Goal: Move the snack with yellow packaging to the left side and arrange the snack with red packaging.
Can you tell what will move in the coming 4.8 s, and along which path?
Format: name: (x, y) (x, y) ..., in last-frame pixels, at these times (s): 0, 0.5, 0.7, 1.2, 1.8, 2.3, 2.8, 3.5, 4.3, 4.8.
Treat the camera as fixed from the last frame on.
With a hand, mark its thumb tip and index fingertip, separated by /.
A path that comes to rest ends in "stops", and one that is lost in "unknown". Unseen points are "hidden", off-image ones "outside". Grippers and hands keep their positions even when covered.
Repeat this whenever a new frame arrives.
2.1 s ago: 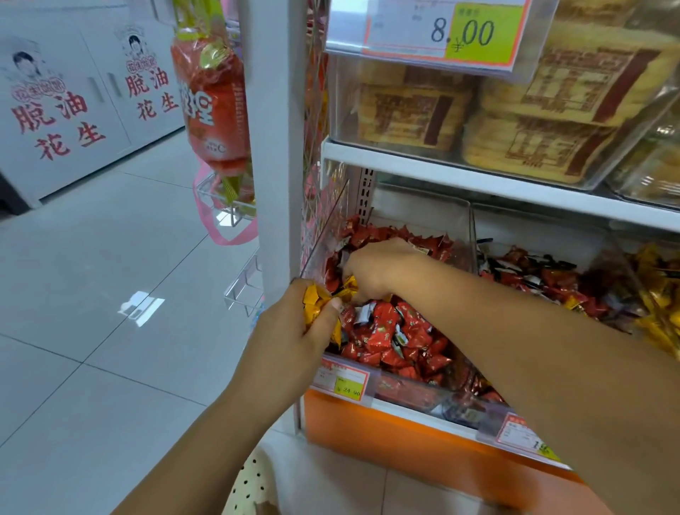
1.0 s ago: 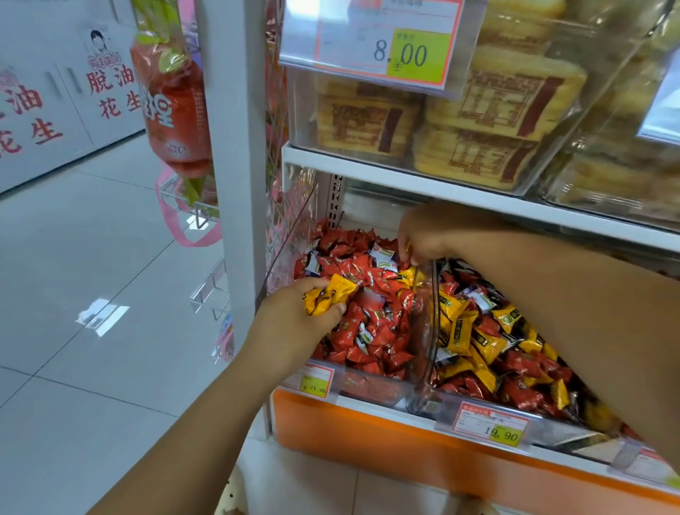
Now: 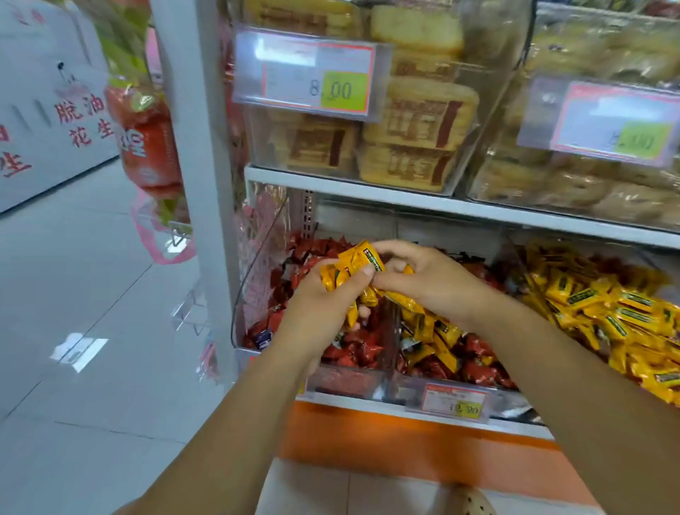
bunch of yellow candies: (354, 271) (593, 271) (603, 290) (599, 290) hidden hidden hidden hidden hidden hidden
white and navy wrapped candies: hidden hidden hidden hidden hidden (345, 293) (351, 300) (333, 334) (474, 264) hidden
white and navy wrapped candy: hidden hidden hidden hidden hidden (303, 316) (308, 316) (292, 291) (439, 277) hidden
left hand: (370, 264)/(366, 267) (620, 275)/(586, 287) (621, 268)/(584, 247) (603, 275)/(577, 275) (333, 322)/(331, 282) (294, 313)/(304, 277) (305, 316)/(323, 293) (290, 293)/(300, 270) (454, 290)/(445, 260) (337, 291)/(345, 271)
right hand: (362, 278)/(354, 256) (614, 272)/(605, 264) (620, 262)/(602, 272) (619, 260)/(603, 259) (414, 272)/(391, 260) (343, 310)/(339, 297) (343, 309)/(332, 305) (334, 352)/(331, 336) (463, 272)/(464, 251) (417, 265)/(397, 259)

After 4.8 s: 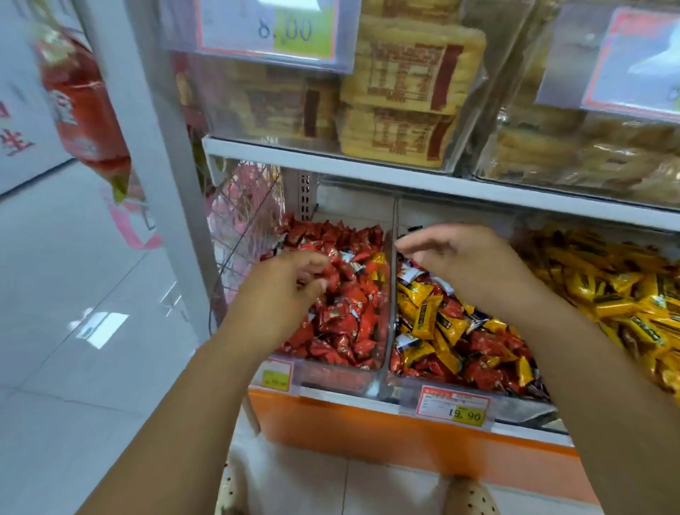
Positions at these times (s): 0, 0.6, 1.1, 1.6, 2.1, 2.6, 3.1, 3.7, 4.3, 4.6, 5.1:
white and navy wrapped candies: hidden (341, 260) (337, 256) (329, 270) (395, 215) hidden hidden hidden hidden hidden hidden
bunch of navy and white candies: hidden hidden hidden hidden hidden hidden (288, 258) (282, 247) (315, 231) (330, 254) (323, 267)
left hand: (324, 281)/(333, 259) (287, 311)/(297, 271) (292, 304)/(295, 259) (292, 307)/(294, 260) (304, 306)/(305, 261) (303, 307)/(299, 264) (301, 316)/(300, 273) (292, 306)/(301, 272) (288, 299)/(298, 273) (317, 279)/(300, 235) (310, 279)/(312, 266)
right hand: (413, 253)/(390, 247) (347, 270)/(325, 251) (338, 270)/(326, 267) (329, 285)/(317, 274) (377, 226)/(377, 215) (351, 225)/(338, 226) (288, 268)/(279, 253) (294, 253)/(270, 239) (304, 243)/(295, 236) (318, 263)/(306, 261) (317, 287)/(292, 269)

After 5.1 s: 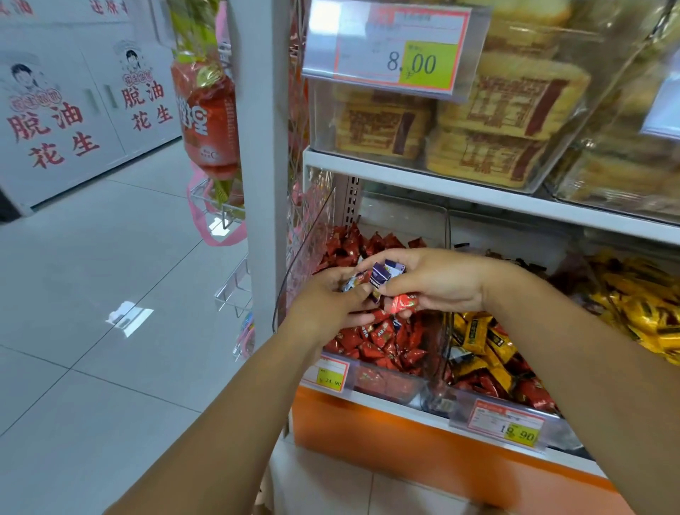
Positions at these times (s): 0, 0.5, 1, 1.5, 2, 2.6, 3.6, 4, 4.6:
bunch of navy and white candies: (382, 275) (374, 271) (510, 253) hidden hidden hidden hidden hidden hidden
white and navy wrapped candies: hidden hidden hidden hidden hidden hidden (326, 333) (364, 261) (331, 319)
left hand: (369, 286)/(369, 274) (361, 283)/(357, 272) (324, 337)/(335, 317) (308, 345)/(322, 331) (305, 342)/(321, 326) (312, 353)/(329, 331) (287, 347)/(305, 321) stops
right hand: (378, 293)/(354, 275) (358, 282)/(339, 257) (494, 253)/(485, 242) (338, 294)/(321, 279) (355, 267)/(344, 273) (501, 253)/(493, 233) (317, 337)/(291, 333) (361, 260)/(361, 264) (324, 335)/(315, 305)

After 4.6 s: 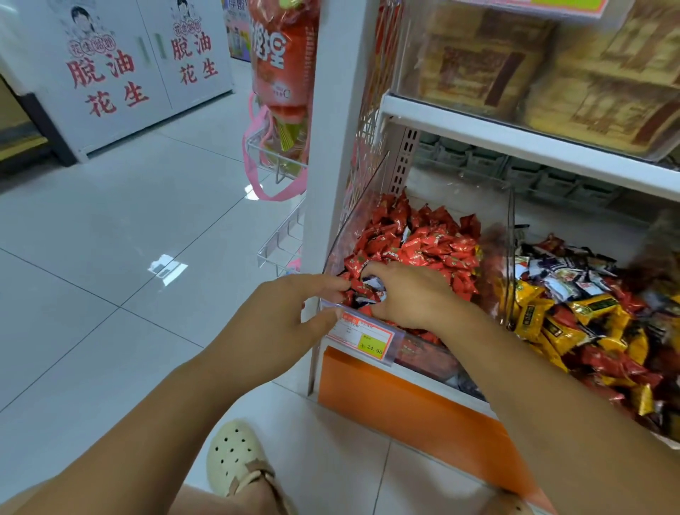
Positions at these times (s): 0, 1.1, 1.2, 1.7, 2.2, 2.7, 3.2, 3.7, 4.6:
white and navy wrapped candies: (374, 288) (435, 249) (441, 242) (458, 222) (464, 227) (627, 255) hidden hidden hidden
navy and white wrapped candies: hidden hidden (415, 277) (401, 265) (399, 235) (553, 245) hidden hidden hidden
navy wrapped candy: hidden hidden hidden hidden hidden hidden (414, 314) (410, 308) (366, 279)
left hand: (338, 307)/(353, 281) (430, 241)/(435, 226) (422, 241)/(427, 230) (398, 247)/(409, 236) (398, 237)/(403, 224) (546, 240)/(572, 222) (439, 268)/(455, 264) (403, 317)/(409, 296) (365, 281)/(376, 262)
right hand: (366, 303)/(358, 272) (411, 262)/(400, 237) (415, 256)/(406, 234) (435, 226)/(419, 207) (451, 238)/(428, 232) (598, 256)/(584, 264) (621, 258)/(590, 242) (448, 296)/(410, 285) (442, 289)/(432, 282)

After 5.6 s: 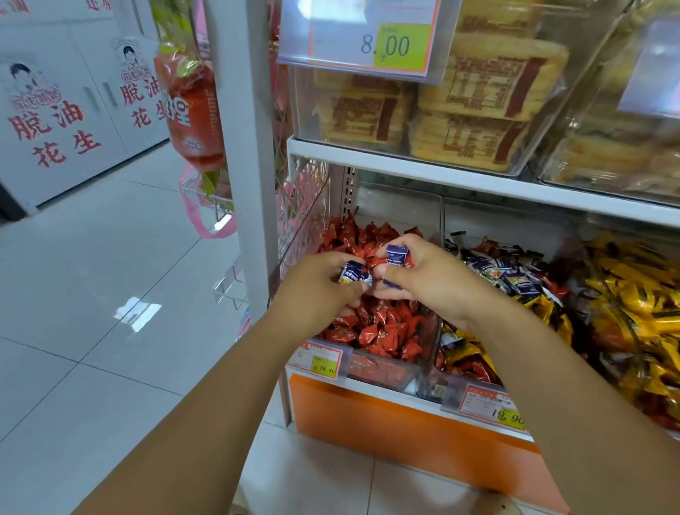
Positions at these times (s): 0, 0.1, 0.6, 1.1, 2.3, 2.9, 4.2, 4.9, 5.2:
navy wrapped candy: (355, 274) (345, 268) (262, 300) (255, 300) (362, 274) (516, 282) hidden hidden hidden
bunch of navy candies: (396, 258) (391, 256) (330, 311) (312, 312) (420, 249) (550, 283) hidden hidden hidden
navy and white wrapped candies: hidden hidden hidden hidden hidden hidden (364, 313) (351, 312) (313, 290)
left hand: (363, 282)/(367, 261) (354, 274)/(358, 256) (272, 307)/(285, 291) (267, 310)/(280, 290) (371, 281)/(381, 257) (505, 282)/(521, 247) (289, 347)/(310, 320) stops
right hand: (376, 267)/(374, 258) (374, 265)/(373, 261) (337, 309)/(304, 299) (306, 320)/(309, 308) (406, 255)/(404, 229) (553, 278)/(545, 229) (367, 292)/(348, 289) (358, 313)/(335, 302) (303, 298)/(296, 295)

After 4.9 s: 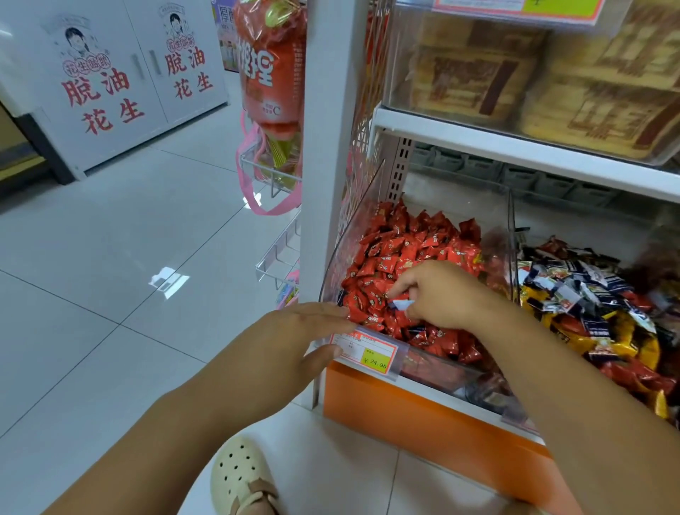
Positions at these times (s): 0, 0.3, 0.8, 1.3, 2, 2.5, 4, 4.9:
navy and white wrapped candies: (402, 305) (367, 279) (376, 282) (353, 296) (372, 283) (360, 298) (443, 255) (600, 236)
left hand: (342, 342)/(370, 314) (341, 341)/(366, 316) (338, 344)/(365, 321) (337, 341)/(366, 319) (330, 346)/(359, 325) (330, 343)/(358, 322) (426, 256)/(426, 234) (454, 243)/(470, 229)
right hand: (409, 307)/(384, 293) (355, 286)/(349, 283) (383, 271)/(357, 271) (345, 305)/(341, 282) (364, 293)/(351, 289) (355, 303)/(353, 293) (437, 242)/(418, 242) (601, 221)/(588, 213)

